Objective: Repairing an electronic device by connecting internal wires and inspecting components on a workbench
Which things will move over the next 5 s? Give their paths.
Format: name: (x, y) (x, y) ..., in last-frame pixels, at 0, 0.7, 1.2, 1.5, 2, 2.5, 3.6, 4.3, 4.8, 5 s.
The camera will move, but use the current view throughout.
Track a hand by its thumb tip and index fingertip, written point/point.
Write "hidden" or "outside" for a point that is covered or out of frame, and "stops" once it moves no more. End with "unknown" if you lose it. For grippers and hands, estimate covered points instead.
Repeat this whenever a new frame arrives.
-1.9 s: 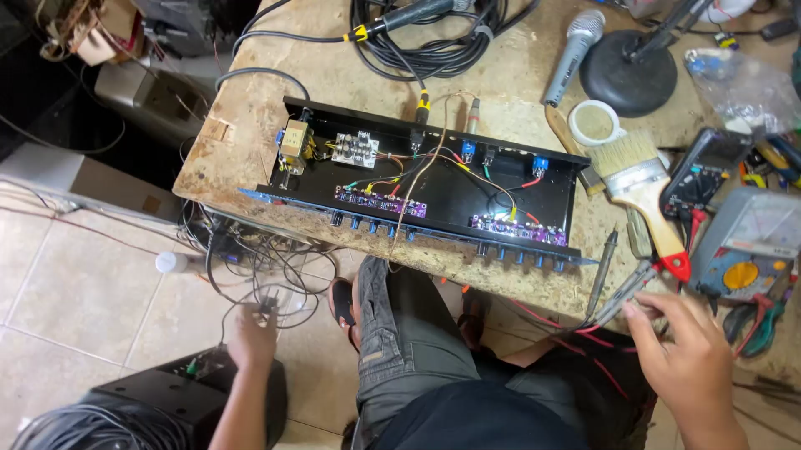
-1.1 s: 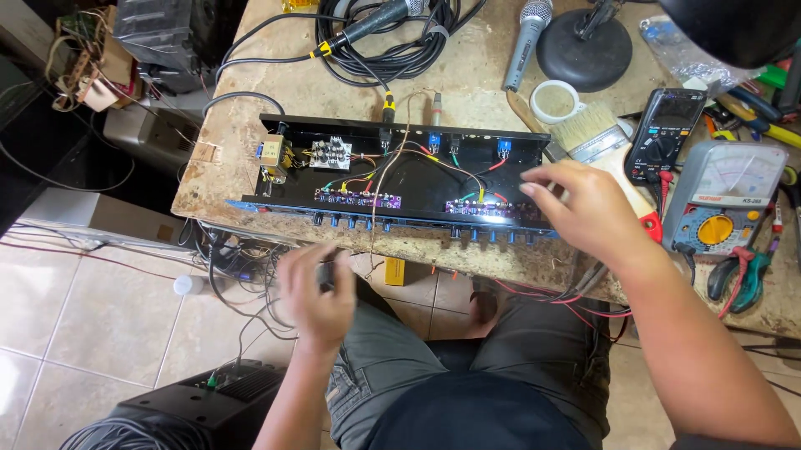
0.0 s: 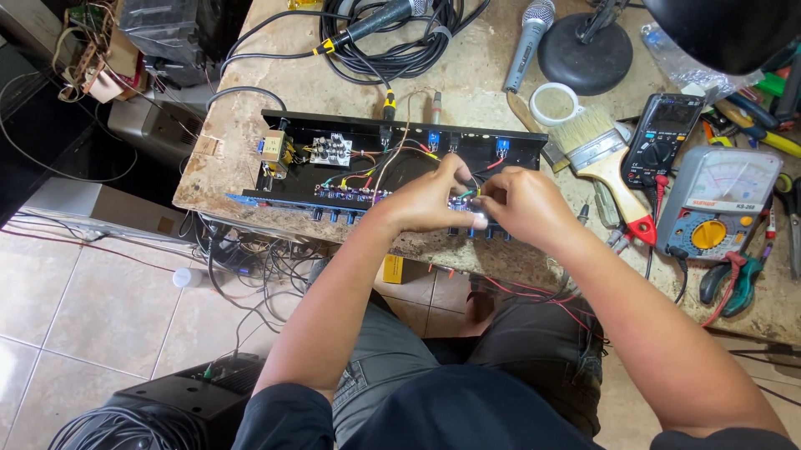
wire with yellow-sleeved white connector: (477, 189) (474, 188) (475, 187) (474, 188) (478, 189) (473, 182) (444, 209) (456, 203) (468, 198) (464, 197)
left hand: (480, 221)/(464, 181) (475, 230)/(459, 179) (475, 228)/(460, 178) (475, 230)/(459, 179) (476, 231)/(458, 181) (476, 229)/(459, 181) (469, 201)/(471, 193) (472, 198)/(475, 195) stops
right hand: (486, 202)/(486, 197) (476, 197)/(477, 191) (477, 200)/(478, 195) (476, 200)/(477, 194) (480, 198)/(481, 195) (476, 193)/(475, 187) (487, 194)/(490, 176) (487, 183)/(485, 186) (499, 188)/(509, 191) (505, 190)/(513, 192)

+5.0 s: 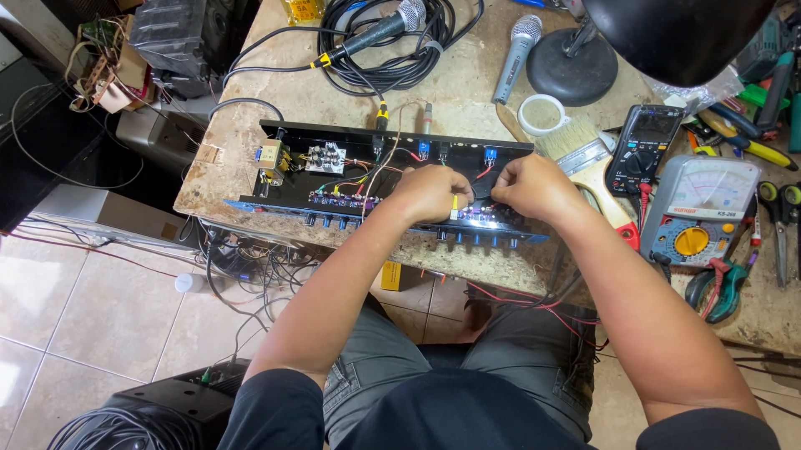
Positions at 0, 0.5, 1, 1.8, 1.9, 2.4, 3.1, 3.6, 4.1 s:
wire with yellow-sleeved white connector: (454, 202) (448, 201) (446, 201) (441, 198) (440, 198) (459, 194) (444, 178) (370, 149) (357, 130)
left hand: (462, 199)/(469, 200) (460, 199)/(473, 202) (464, 193)/(471, 195) (464, 202)/(466, 201) (464, 203)/(466, 200) (472, 197)/(471, 187) (458, 179)/(466, 166) (413, 122)/(420, 135) (394, 128)/(400, 116)
right hand: (493, 196)/(501, 198) (496, 196)/(493, 197) (498, 195)/(489, 192) (470, 190)/(470, 186) (470, 189)/(468, 185) (479, 186)/(481, 184) (493, 194)/(486, 186) (490, 185)/(488, 180) (486, 190)/(486, 190)

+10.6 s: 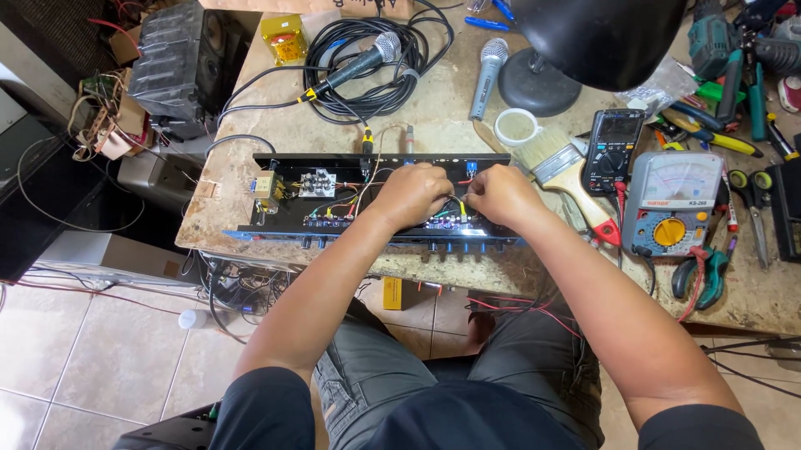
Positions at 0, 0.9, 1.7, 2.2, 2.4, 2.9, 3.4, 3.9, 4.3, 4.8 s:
paintbrush with red-tipped handle: (564, 175) (564, 175) (564, 175) (564, 175) (564, 175) (564, 175) (580, 177) (600, 183) (609, 174) (617, 179)
clear bag of small components: (661, 86) (661, 86) (661, 86) (661, 86) (667, 51) (636, 63) (629, 76) stops
left hand: (443, 198)/(447, 194) (447, 200)/(449, 197) (456, 198)/(455, 192) (448, 198)/(449, 195) (448, 192)/(451, 187) (458, 222)/(464, 208) (652, 243)/(627, 184) (675, 249)/(642, 224) (663, 233)/(650, 207) (575, 294)/(579, 280)
right hand: (468, 199)/(472, 196) (493, 208)/(476, 201) (708, 136)/(703, 121) (600, 135)/(610, 127) (651, 84)/(653, 77) (676, 57)/(673, 43) (624, 161)/(638, 118) (800, 79)/outside (758, 106)/(775, 89) (614, 274)/(614, 274)

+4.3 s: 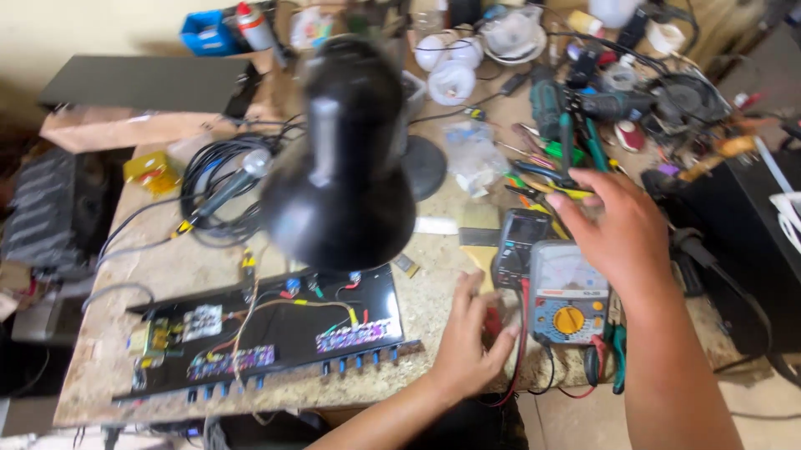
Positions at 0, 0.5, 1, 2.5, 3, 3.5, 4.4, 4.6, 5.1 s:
labelled bag of zip ties: hidden hidden hidden (218, 142) (196, 135) (138, 133) (332, 196) (340, 195) (384, 202)
white zip tie: hidden hidden hidden hidden hidden hidden hidden (370, 230) (413, 252)
left hand: (516, 327)/(504, 297) (449, 411)/(452, 392) (451, 413)/(450, 399) (213, 154)/(212, 136) (176, 120)/(172, 120) (104, 134)/(98, 144) (296, 190)/(295, 188) (306, 189)/(306, 188) (349, 190)/(310, 162)
right hand: (556, 199)/(570, 177) (490, 370)/(490, 370) (580, 324)/(581, 320) (508, 310)/(514, 298) (481, 311)/(482, 307) (412, 297)/(412, 285) (365, 224)/(364, 225) (373, 225)/(376, 223) (432, 263)/(429, 265)

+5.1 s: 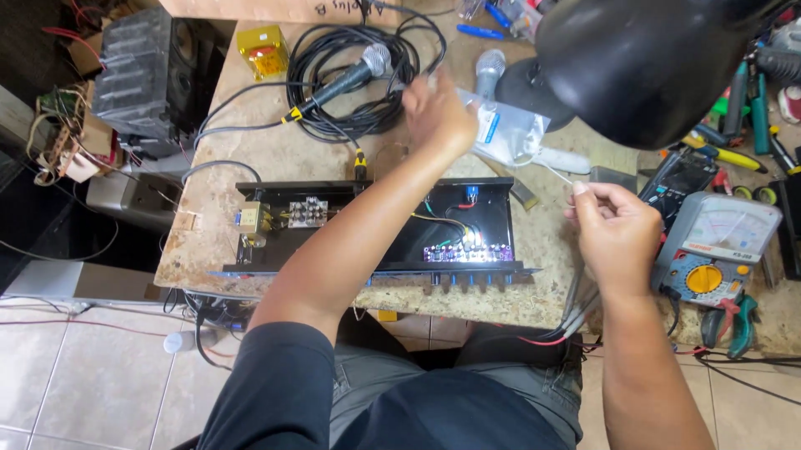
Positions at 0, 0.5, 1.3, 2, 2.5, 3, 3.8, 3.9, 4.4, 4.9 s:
labelled bag of zip ties: (498, 127) (471, 135) stops
white zip tie: (558, 174) (483, 160) (410, 199) (438, 200) (503, 203) (501, 209) (500, 213) (500, 215) hidden hidden
left hand: (477, 101)/(439, 64) (472, 166)/(476, 159) (342, 219)/(344, 213) (297, 221)/(333, 225) (311, 236)/(319, 241) (324, 241)/(322, 250) (315, 250)/(302, 264) (315, 251)/(304, 262) (314, 258)/(324, 246) (380, 209)/(390, 196)
right hand: (581, 188)/(574, 190) (484, 180)/(493, 157) (435, 213)/(436, 208) (457, 216)/(464, 214) (524, 221)/(532, 222) (525, 227)/(533, 229) (526, 232)/(534, 233) (525, 234)/(534, 234) (430, 240)/(430, 231) (339, 272)/(337, 264)

